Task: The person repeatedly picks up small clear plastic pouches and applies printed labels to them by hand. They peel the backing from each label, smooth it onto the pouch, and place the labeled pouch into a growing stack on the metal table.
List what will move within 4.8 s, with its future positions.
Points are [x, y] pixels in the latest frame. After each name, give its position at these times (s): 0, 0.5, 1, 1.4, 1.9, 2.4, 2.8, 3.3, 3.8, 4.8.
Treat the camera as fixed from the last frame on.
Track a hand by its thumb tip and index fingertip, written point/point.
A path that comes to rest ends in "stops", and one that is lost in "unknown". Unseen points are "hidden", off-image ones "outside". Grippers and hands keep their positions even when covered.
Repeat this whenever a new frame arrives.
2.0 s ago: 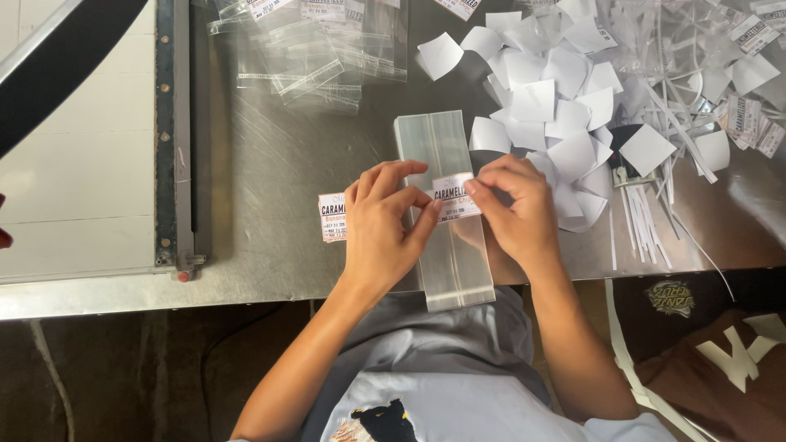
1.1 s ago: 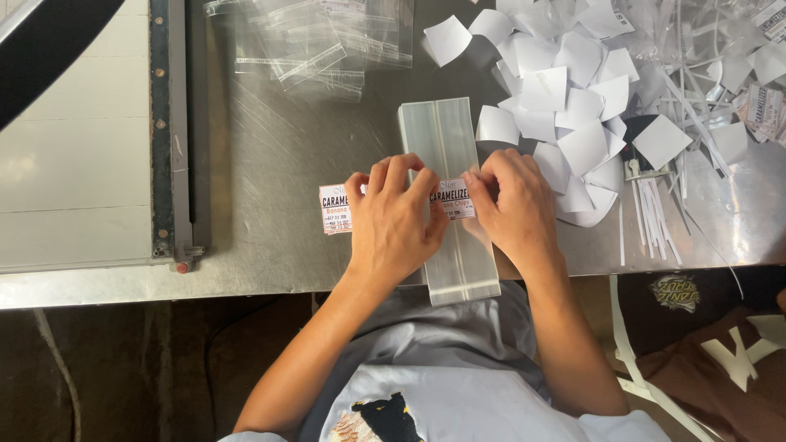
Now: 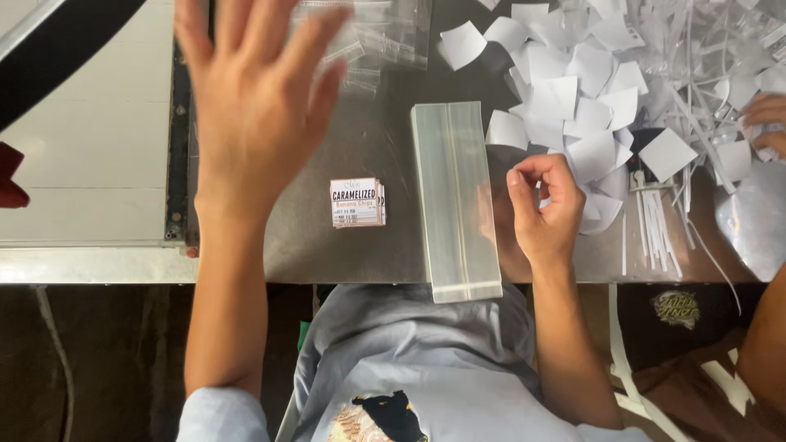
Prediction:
printed Caramelized label: [355, 201] [374, 208] [425, 240] [435, 244] [444, 230] [469, 226] [476, 189] [472, 195] [463, 205] hidden
left hand: [336, 81]/[341, 45] [390, 204]/[387, 189] [446, 233]/[443, 220] [456, 242]/[457, 228] [457, 235]/[472, 227] [470, 216]/[474, 202] [454, 199]/[443, 197] [460, 204]/[447, 207] [453, 210]/[435, 215] [303, 59]/[299, 54]
right hand: [513, 172]/[521, 175] [472, 198]/[477, 190] [464, 234]/[458, 227] [471, 236]/[476, 230] [481, 233]/[476, 228] [510, 221]/[523, 194] [493, 182]/[492, 185] [492, 184]/[494, 186] [479, 192]/[489, 192] [459, 183]/[468, 158]

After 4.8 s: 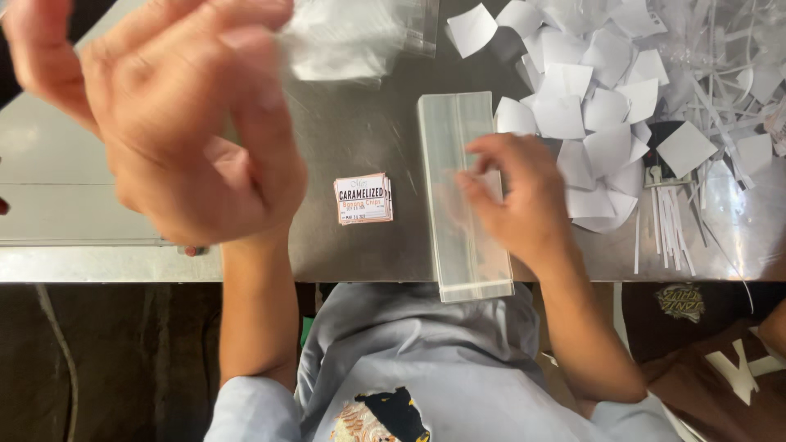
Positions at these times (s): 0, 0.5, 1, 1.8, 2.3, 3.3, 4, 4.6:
printed Caramelized label: [362, 199] [370, 189] [390, 202] [412, 214] [340, 221] [470, 188] [469, 191] hidden
left hand: [300, 42]/[295, 35] [382, 189]/[379, 148] [410, 195]/[405, 186] [424, 212]/[434, 197] [332, 194]/[327, 192] [457, 191]/[443, 196] [476, 303]/[469, 227] [350, 132]/[358, 114]
right hand: [463, 175]/[474, 149] [393, 196]/[394, 173] [432, 196]/[426, 191] [450, 206]/[442, 206] [419, 210]/[417, 206] [490, 176]/[499, 180] [493, 157]/[508, 164] [510, 154]/[517, 159]

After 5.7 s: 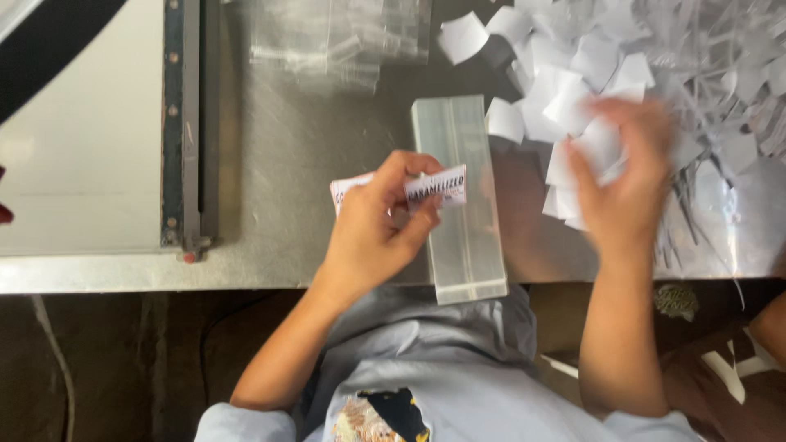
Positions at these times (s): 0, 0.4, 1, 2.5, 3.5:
printed Caramelized label: [436, 189] [455, 217] [451, 226] [469, 188] [464, 202]
white label backing paper: hidden hidden [456, 227] [599, 147] [599, 147]
left hand: [436, 207]/[438, 177] [476, 212]/[469, 205] [470, 225]/[466, 216] [452, 193]/[439, 198] [484, 310]/[465, 261]
right hand: [560, 153]/[574, 130] [494, 212]/[491, 206] [486, 223]/[491, 220] [488, 176]/[495, 179] [494, 169]/[508, 171]

